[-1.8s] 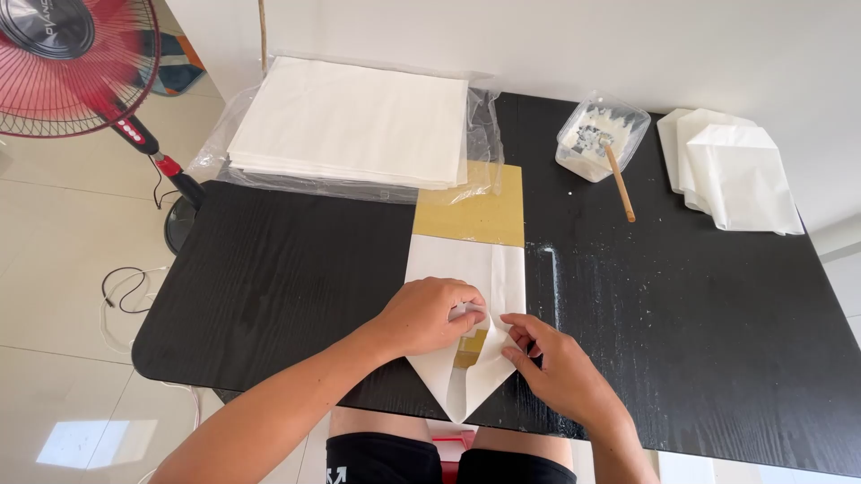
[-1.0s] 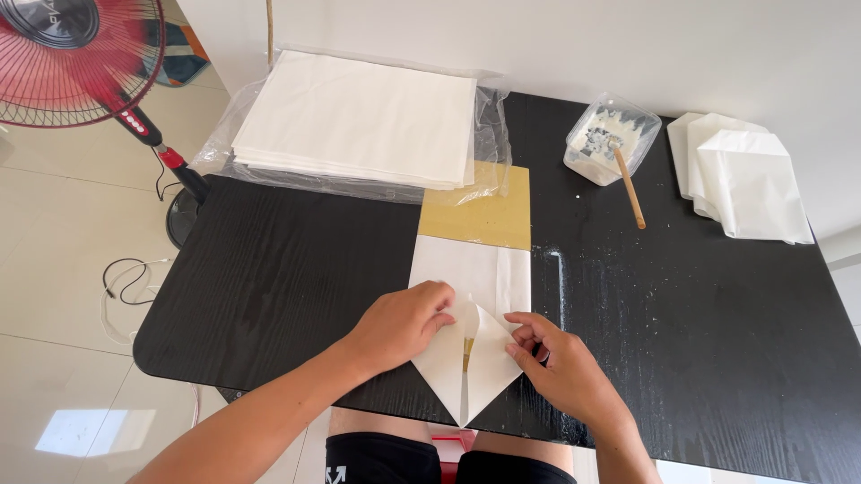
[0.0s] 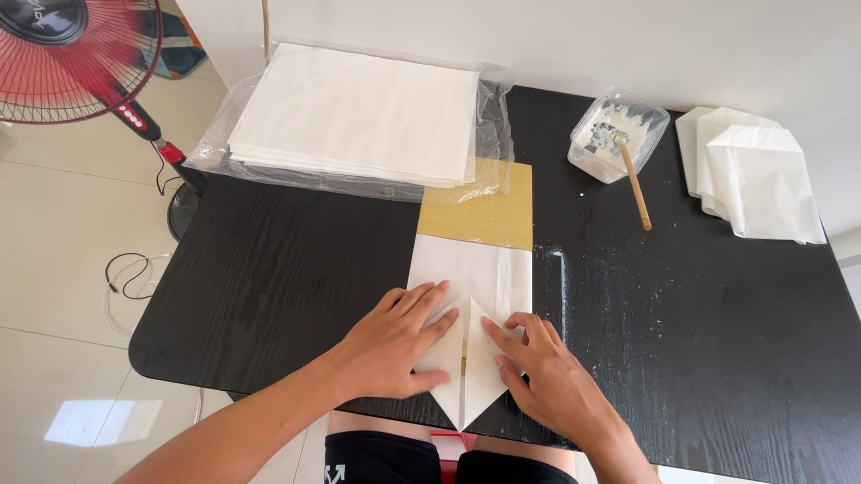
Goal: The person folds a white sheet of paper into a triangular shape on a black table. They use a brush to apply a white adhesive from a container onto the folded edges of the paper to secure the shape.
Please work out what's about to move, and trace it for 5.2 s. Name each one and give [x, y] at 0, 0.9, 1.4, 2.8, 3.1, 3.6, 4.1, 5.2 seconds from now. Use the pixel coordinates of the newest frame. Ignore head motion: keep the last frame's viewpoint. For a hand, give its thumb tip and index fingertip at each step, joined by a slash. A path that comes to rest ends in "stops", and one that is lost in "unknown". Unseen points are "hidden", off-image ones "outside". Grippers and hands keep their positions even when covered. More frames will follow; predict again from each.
folded white paper sheet: [471, 323] [470, 323] [472, 322] [472, 327] [469, 330] [466, 341] [471, 314] [477, 271]
yellow cardboard template: [478, 211] [478, 211] [478, 211] [478, 211] [478, 215] [481, 224] [483, 216] [485, 177]
left hand: [447, 377]/[454, 313] [462, 399]/[462, 296] [463, 404]/[464, 293] [469, 454]/[457, 326] [445, 430]/[458, 375] [433, 419]/[452, 407] [456, 375]/[452, 378] [469, 315]/[447, 272]
right hand: [502, 361]/[484, 322] [487, 345]/[476, 302] [487, 340]/[473, 298] [455, 438]/[482, 359] [470, 437]/[468, 386] [481, 432]/[472, 413] [491, 389]/[487, 378] [483, 309]/[497, 283]

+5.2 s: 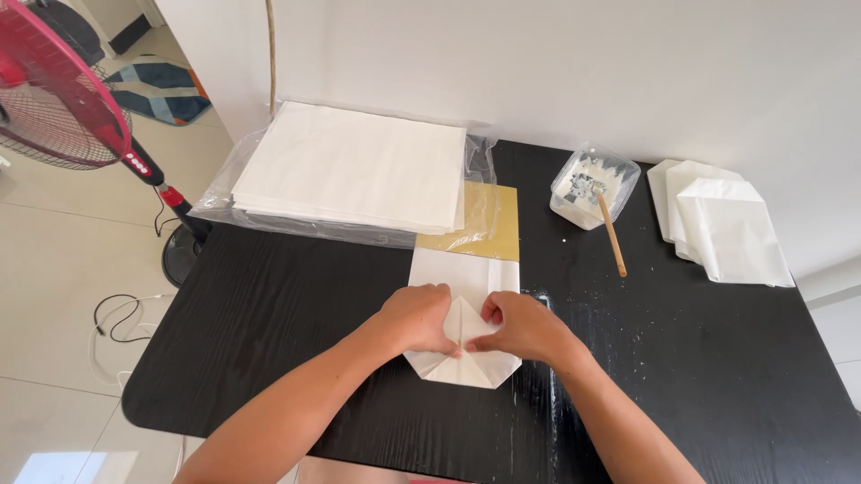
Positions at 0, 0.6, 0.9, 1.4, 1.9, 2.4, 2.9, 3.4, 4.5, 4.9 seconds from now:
left hand: [458, 358]/[437, 315] [438, 325]/[441, 313] [453, 312]/[452, 309] [439, 326]/[442, 320] [441, 326]/[446, 322] [437, 344]/[452, 332] [451, 342]/[455, 334] [438, 322]/[434, 324] [430, 334]/[430, 334] [453, 347]/[434, 339]
right hand: [472, 352]/[486, 326] [485, 330]/[480, 320] [484, 328]/[476, 317] [486, 331]/[480, 325] [492, 333]/[484, 326] [496, 343]/[483, 334] [500, 325]/[486, 326] [490, 322]/[485, 323] [504, 338]/[491, 335] [485, 339]/[487, 338]

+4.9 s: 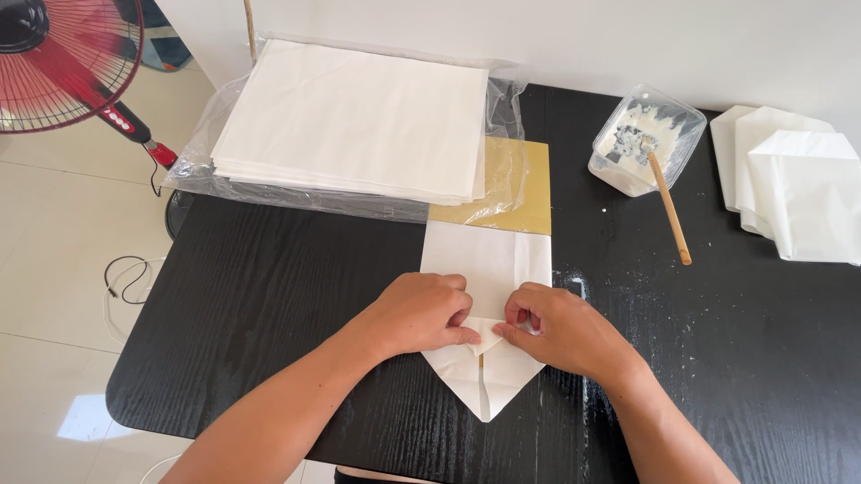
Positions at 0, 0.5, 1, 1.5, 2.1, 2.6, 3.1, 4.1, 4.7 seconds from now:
wooden glue brush: [669, 204] [669, 204] [669, 204] [669, 204] [669, 204] [669, 204] [726, 158] [817, 134] [745, 165]
left hand: [471, 340]/[449, 330] [480, 364]/[488, 328] [480, 358]/[466, 346] [471, 325]/[470, 338] [476, 360]/[463, 341] [480, 343]/[462, 344] [468, 355]/[485, 315] [459, 317]/[433, 317] [465, 292]/[444, 296]
right hand: [508, 333]/[509, 331] [509, 339]/[510, 332] [495, 455]/[502, 416] [492, 356]/[496, 365] [490, 341]/[504, 322] [701, 325]/[729, 283] [725, 156]/[715, 155] [828, 138]/[809, 131] [793, 136]/[770, 154]

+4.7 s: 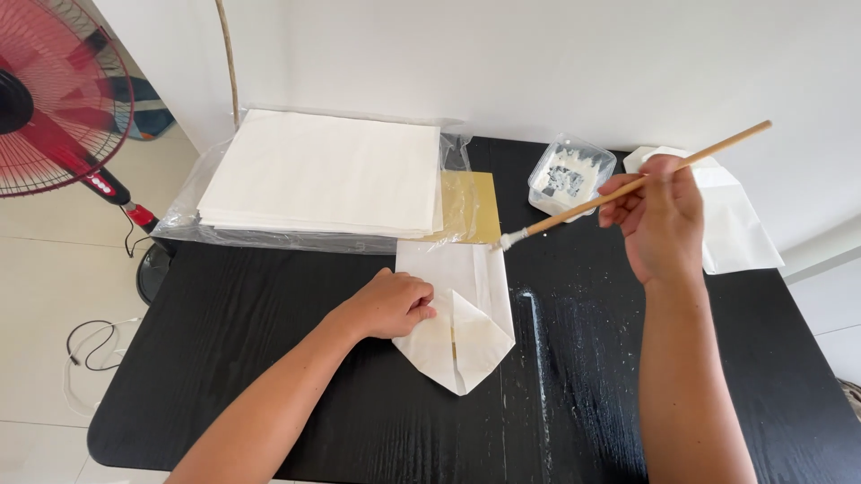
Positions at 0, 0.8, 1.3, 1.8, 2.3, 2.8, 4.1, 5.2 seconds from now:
wooden glue brush: [632, 186] [526, 216] [530, 224] [524, 225] [556, 214] [553, 224] [563, 206] [546, 214]
right hand: [657, 162]/[645, 176] [493, 244]/[488, 242] [491, 247]/[488, 246] [490, 250]/[491, 250] [505, 235]/[511, 236] [500, 236]/[503, 237] [524, 221]/[518, 224] [499, 235]/[514, 232]

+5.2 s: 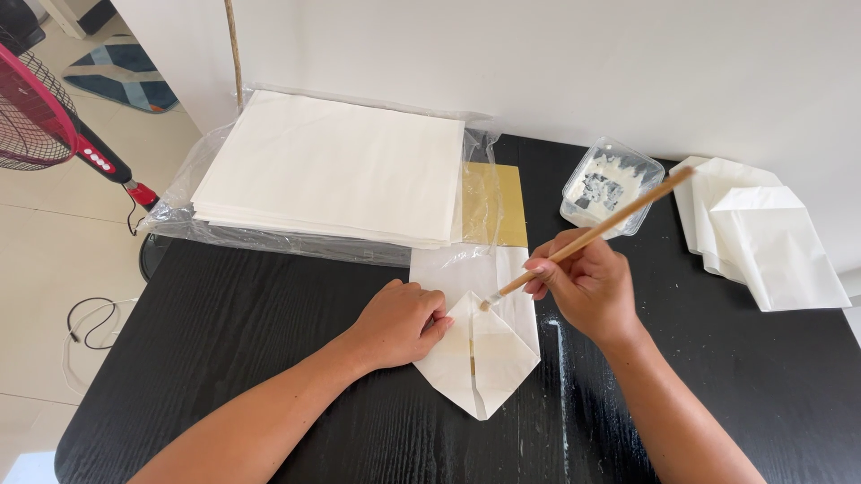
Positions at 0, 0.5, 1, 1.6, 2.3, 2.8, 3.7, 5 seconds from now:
wooden glue brush: [587, 238] [585, 235] [613, 230] [564, 265] [556, 265] [566, 255] [548, 277] [700, 196]
right hand: [530, 261]/[547, 258] [530, 259]/[545, 259] [550, 252]/[558, 252] [509, 285]/[522, 278] [507, 289]/[515, 283] [518, 289]/[522, 284] [493, 296]/[501, 297] [631, 211]/[609, 222]

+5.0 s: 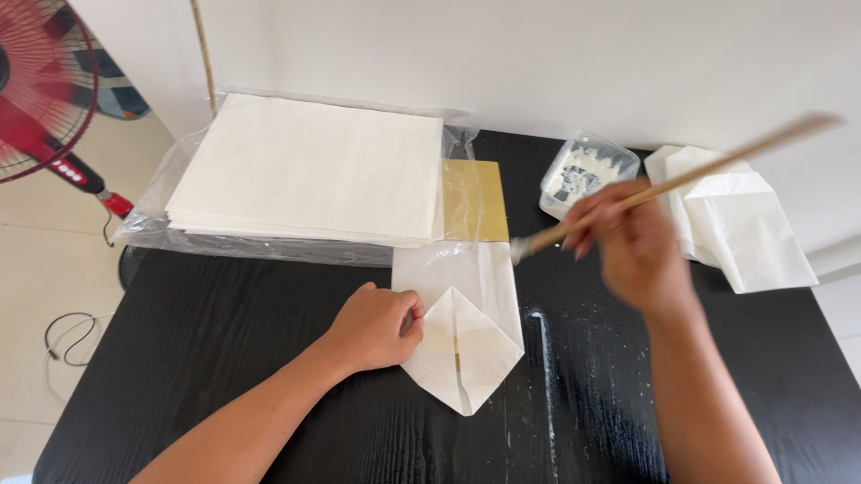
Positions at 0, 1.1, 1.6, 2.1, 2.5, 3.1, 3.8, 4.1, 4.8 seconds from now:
wooden glue brush: [670, 184] [670, 177] [720, 171] [585, 208] [543, 231] [543, 231] [555, 227] [571, 217] [559, 225]
left hand: [419, 324]/[412, 330] [420, 322]/[419, 323] [426, 321]/[427, 317] [419, 325]/[414, 324] stops
right hand: [605, 201]/[585, 212] [645, 173]/[632, 179] [713, 156]/[682, 168] [528, 259]/[538, 241] [493, 270]/[496, 259] [494, 263]/[502, 255] [502, 266]/[512, 255] [515, 249]/[522, 241] [499, 257]/[509, 247]

